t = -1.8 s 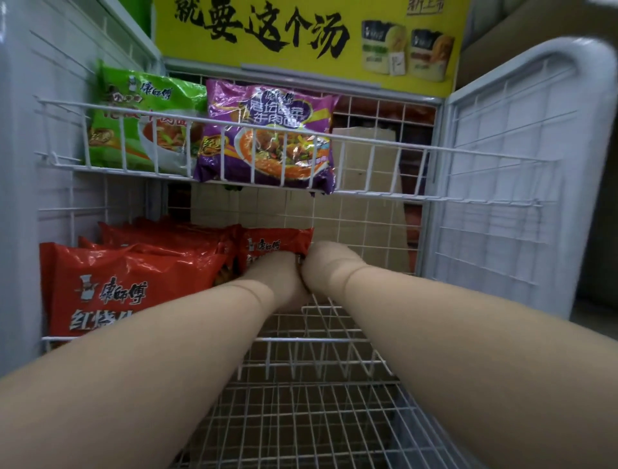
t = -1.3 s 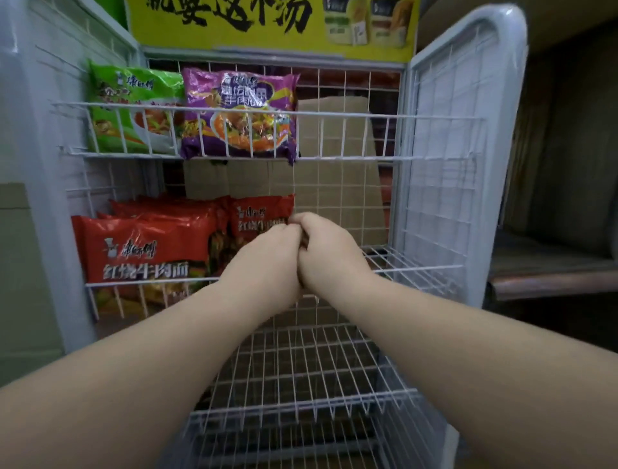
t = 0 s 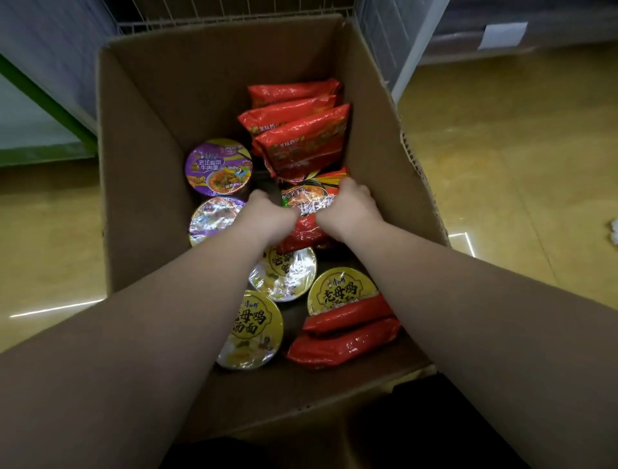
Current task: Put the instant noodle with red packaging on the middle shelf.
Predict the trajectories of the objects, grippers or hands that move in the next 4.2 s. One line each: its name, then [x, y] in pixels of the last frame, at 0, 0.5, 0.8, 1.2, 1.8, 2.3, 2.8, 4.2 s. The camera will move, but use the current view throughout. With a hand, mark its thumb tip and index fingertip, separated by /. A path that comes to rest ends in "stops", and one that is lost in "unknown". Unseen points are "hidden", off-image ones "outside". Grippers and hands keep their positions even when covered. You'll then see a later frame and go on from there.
red instant noodle packet: [309, 211] [297, 217] [282, 211] [281, 204] [275, 152] hidden hidden hidden
left hand: [300, 205]/[269, 196] [293, 213]/[276, 208] [282, 193]/[256, 189] [292, 207]/[261, 179] [274, 154]/[257, 127] outside unknown
right hand: [319, 213]/[341, 188] [321, 193]/[345, 189] [307, 195]/[313, 220] [306, 197]/[331, 176] [285, 147]/[287, 122] outside unknown

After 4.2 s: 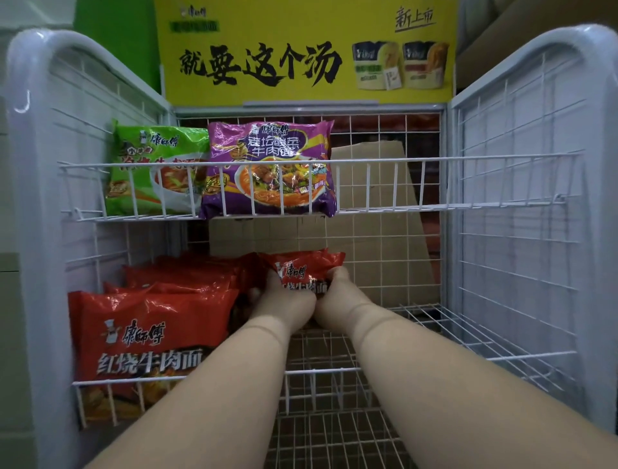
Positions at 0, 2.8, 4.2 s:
red instant noodle packet: [302, 276] [310, 375] hidden
left hand: [310, 289]/[271, 263] [335, 419]/[372, 391] outside
right hand: [310, 297]/[325, 275] [338, 397]/[332, 381] outside

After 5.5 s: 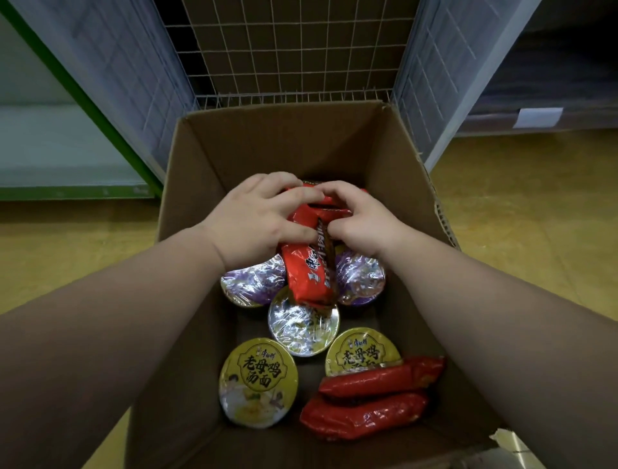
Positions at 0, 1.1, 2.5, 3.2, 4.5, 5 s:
red instant noodle packet: [311, 256] [312, 149] hidden hidden outside hidden
left hand: [283, 238]/[308, 238] [255, 93]/[279, 134] unknown
right hand: [330, 229]/[310, 192] [347, 129]/[353, 130] unknown

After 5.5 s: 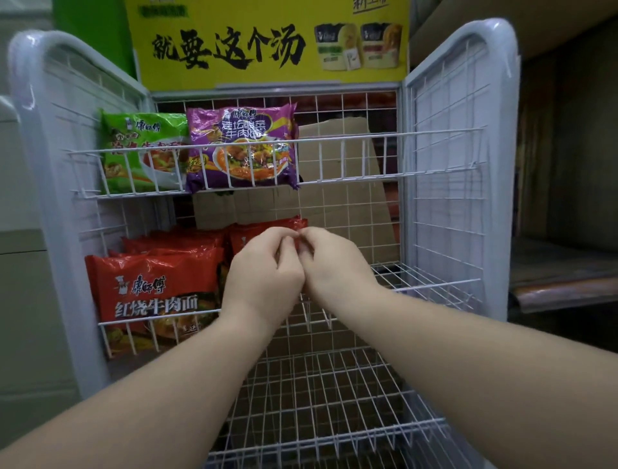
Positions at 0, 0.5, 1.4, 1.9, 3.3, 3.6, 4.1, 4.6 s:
left hand: [288, 238]/[306, 236] [298, 377]/[304, 341] outside outside outside outside outside outside
right hand: [298, 241]/[290, 238] [307, 377]/[294, 347] outside outside outside outside outside outside

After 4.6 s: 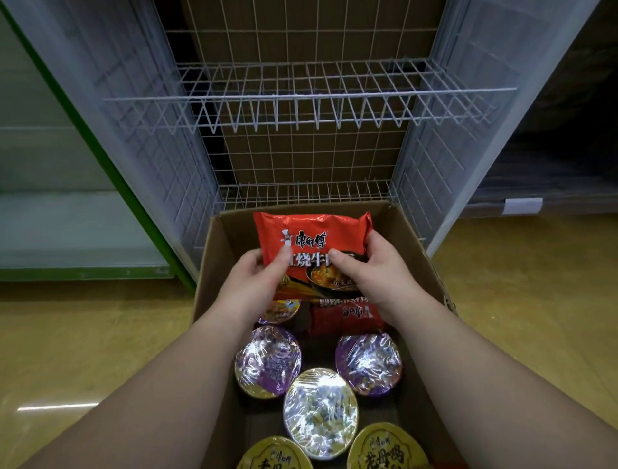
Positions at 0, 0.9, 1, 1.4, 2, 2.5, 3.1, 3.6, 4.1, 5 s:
red instant noodle packet: [313, 255] [328, 58] outside outside outside outside outside outside stops
left hand: [288, 244]/[283, 251] [289, 43]/[266, 40] outside outside outside outside outside outside outside outside
right hand: [328, 249]/[336, 231] [371, 83]/[395, 51] [380, 20]/outside outside outside outside outside outside outside outside

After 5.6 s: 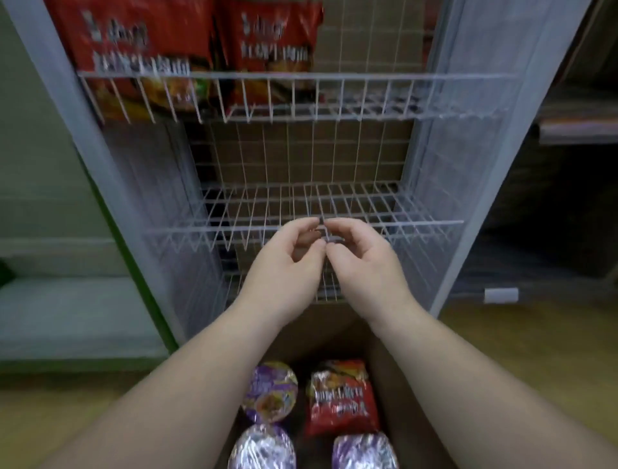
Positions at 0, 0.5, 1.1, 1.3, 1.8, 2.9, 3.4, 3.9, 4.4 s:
red instant noodle packet: [342, 396] [342, 396] [338, 397] [335, 396] [300, 401] [331, 337] [330, 292] [325, 226] [344, 15]
left hand: [323, 238]/[321, 210] [311, 349]/[292, 327] [327, 410]/[312, 424] [330, 409]/[314, 416] [316, 413]/[301, 403] [309, 317]/[294, 309] [296, 283]/[290, 264] [291, 220]/[281, 203] [301, 90]/[285, 25]
right hand: [329, 244]/[324, 219] [332, 350]/[339, 328] [345, 413]/[363, 386] [341, 414]/[360, 390] [309, 439]/[321, 430] [358, 299]/[364, 294] [374, 261]/[374, 264] [352, 234]/[374, 196] [360, 78]/[390, 3]

